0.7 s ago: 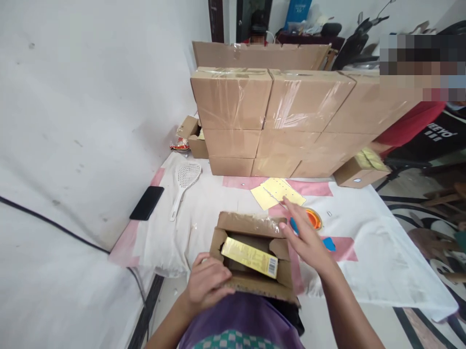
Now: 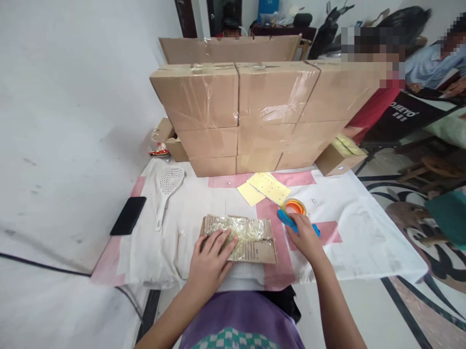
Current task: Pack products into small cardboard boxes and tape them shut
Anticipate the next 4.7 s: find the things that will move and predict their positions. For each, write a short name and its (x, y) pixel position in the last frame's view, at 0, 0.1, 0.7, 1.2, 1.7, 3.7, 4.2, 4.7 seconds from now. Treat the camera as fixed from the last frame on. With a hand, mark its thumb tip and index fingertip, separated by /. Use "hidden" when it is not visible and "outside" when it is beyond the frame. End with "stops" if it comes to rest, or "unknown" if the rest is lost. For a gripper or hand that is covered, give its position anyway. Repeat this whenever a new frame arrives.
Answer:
small cardboard box with printed flaps: (240, 239) (240, 232) (235, 217) stops
blue and orange tape dispenser: (296, 215) (296, 215) (295, 231) (288, 232) (282, 253) hidden (331, 271) (328, 286)
strip of clear tape: hidden hidden hidden hidden hidden hidden (291, 316) (281, 314)
left hand: (233, 256)/(237, 238) (234, 246)/(240, 230) (291, 271)/(285, 241) (264, 232)/(279, 235) (291, 271)/(289, 234) unknown
right hand: (289, 225)/(288, 215) (287, 224)/(287, 213) (323, 236)/(301, 222) (315, 275)/(291, 244) (330, 270)/(307, 254) unknown

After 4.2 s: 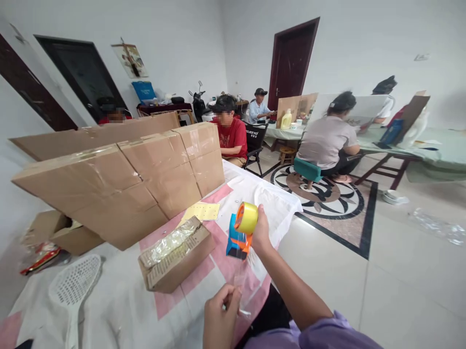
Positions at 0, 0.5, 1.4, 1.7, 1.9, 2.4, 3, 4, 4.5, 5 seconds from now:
small cardboard box with printed flaps: (177, 255) (177, 255) (177, 255) (177, 255) (177, 255) (180, 248) (181, 252) (194, 254) (189, 252) (181, 255)
strip of clear tape: (239, 281) (237, 289) (161, 266) (197, 249) (198, 216) (188, 232) (191, 236) hidden hidden hidden
left hand: (241, 287)/(237, 311) (231, 283)/(234, 292) (163, 256)/(163, 265) (199, 253)/(196, 251) (189, 264)/(176, 264) (198, 255)/(197, 242) (201, 257)/(197, 245) (98, 300)/(107, 291) (59, 250)/(54, 253) (70, 263)/(76, 263)
right hand: (261, 205)/(244, 214) (249, 205)/(242, 222) (231, 210)/(238, 212) (198, 229)/(199, 234) (200, 207)/(202, 211) (192, 221)/(194, 218) (238, 199)/(235, 198) (204, 263)/(207, 252) (199, 267)/(191, 244) unknown

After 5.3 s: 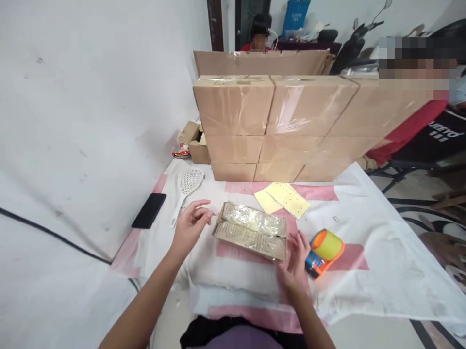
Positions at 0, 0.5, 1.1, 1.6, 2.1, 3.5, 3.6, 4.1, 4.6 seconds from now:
small cardboard box with printed flaps: (251, 232) (260, 236) (255, 230) (253, 230) (255, 231) (243, 254) (243, 253) (244, 251) (263, 246)
small white label sticker: hidden hidden hidden hidden hidden (292, 262) (287, 260) (286, 256) (285, 250)
left hand: (211, 213)/(211, 208) (254, 248)/(251, 242) (232, 224)/(220, 210) (231, 223)/(218, 209) (230, 223)/(219, 208) (218, 253)/(210, 242) (218, 252)/(210, 242) (218, 248)/(211, 238) (222, 239)/(214, 231)
right hand: (278, 257)/(292, 235) (300, 263)/(290, 264) (287, 247)/(279, 247) (282, 233)/(278, 227) (281, 240)/(277, 237) (293, 260)/(289, 262) (290, 259)/(286, 262) (286, 252)/(286, 258) (287, 247)/(284, 256)

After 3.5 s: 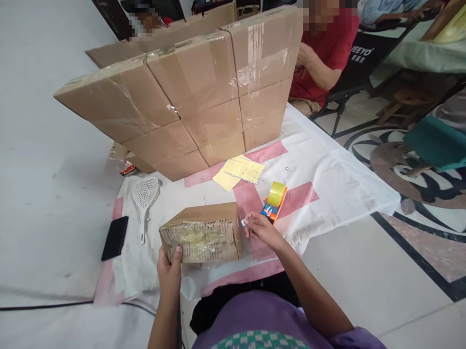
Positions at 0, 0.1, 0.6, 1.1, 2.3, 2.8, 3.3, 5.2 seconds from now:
small cardboard box with printed flaps: (202, 236) (201, 234) (200, 234) (203, 225) (320, 148) (299, 118) stops
left hand: (179, 245)/(175, 239) (179, 245)/(174, 239) (179, 241)/(175, 236) (180, 232)/(175, 228) (261, 146)/(251, 136) unknown
right hand: (243, 221)/(246, 223) (240, 220)/(243, 224) (236, 216)/(243, 221) (239, 211)/(241, 220) (308, 189)/(365, 163) (292, 137)/(318, 118) (237, 157)/(238, 159) (195, 271)/(202, 264)

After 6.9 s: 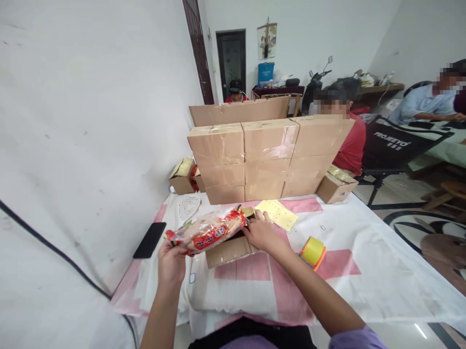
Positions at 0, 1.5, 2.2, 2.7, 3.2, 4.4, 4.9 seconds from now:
blue and orange tape dispenser: (312, 255) (312, 255) (312, 255) (312, 255) (308, 255) (297, 237) (310, 287)
small plain cardboard box: (232, 244) (235, 225) (229, 242) (229, 238) (231, 233) (236, 232) (236, 232)
red and clear snack packet: (208, 232) (235, 222) (235, 222) (235, 222) hidden hidden hidden
strip of clear tape: hidden hidden hidden hidden hidden (281, 267) (277, 321)
left hand: (184, 247)/(179, 240) (228, 225)/(230, 216) (225, 236)/(223, 212) (221, 259)/(230, 228) (236, 248)/(236, 223) (276, 278)/(279, 291) (269, 303)/(273, 313)
right hand: (245, 226)/(245, 229) (253, 218)/(256, 200) (255, 228)/(251, 229) (246, 260)/(244, 231) (297, 239)/(312, 233) (316, 223)/(303, 237) (326, 266)/(327, 270)

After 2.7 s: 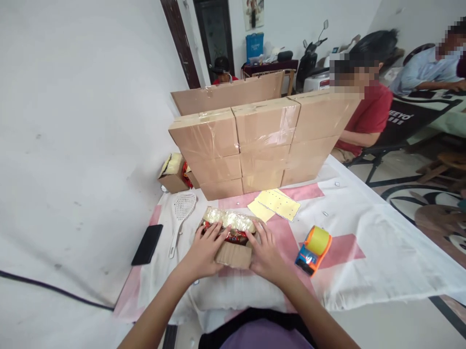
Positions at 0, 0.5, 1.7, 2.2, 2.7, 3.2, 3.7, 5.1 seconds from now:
blue and orange tape dispenser: (313, 250) (315, 247) (305, 236) (321, 286) (313, 272) (292, 250) (298, 271) (324, 257)
small plain cardboard box: (229, 238) (232, 232) (237, 230) stops
strip of clear tape: hidden hidden (288, 266) (288, 322) (284, 324) (270, 322) (276, 346) hidden
left hand: (224, 261)/(230, 227) (238, 247)/(236, 221) (284, 279)/(288, 292) (279, 304)/(283, 314) (276, 305)/(279, 316) (272, 304)/(269, 313) (284, 323)/(276, 325) unknown
right hand: (250, 258)/(246, 230) (303, 233)/(317, 224) (326, 219)/(310, 234) (337, 263)/(339, 267) (338, 252)/(314, 244) (294, 248)/(285, 237) (313, 247)/(294, 240) (336, 242)/(317, 236)

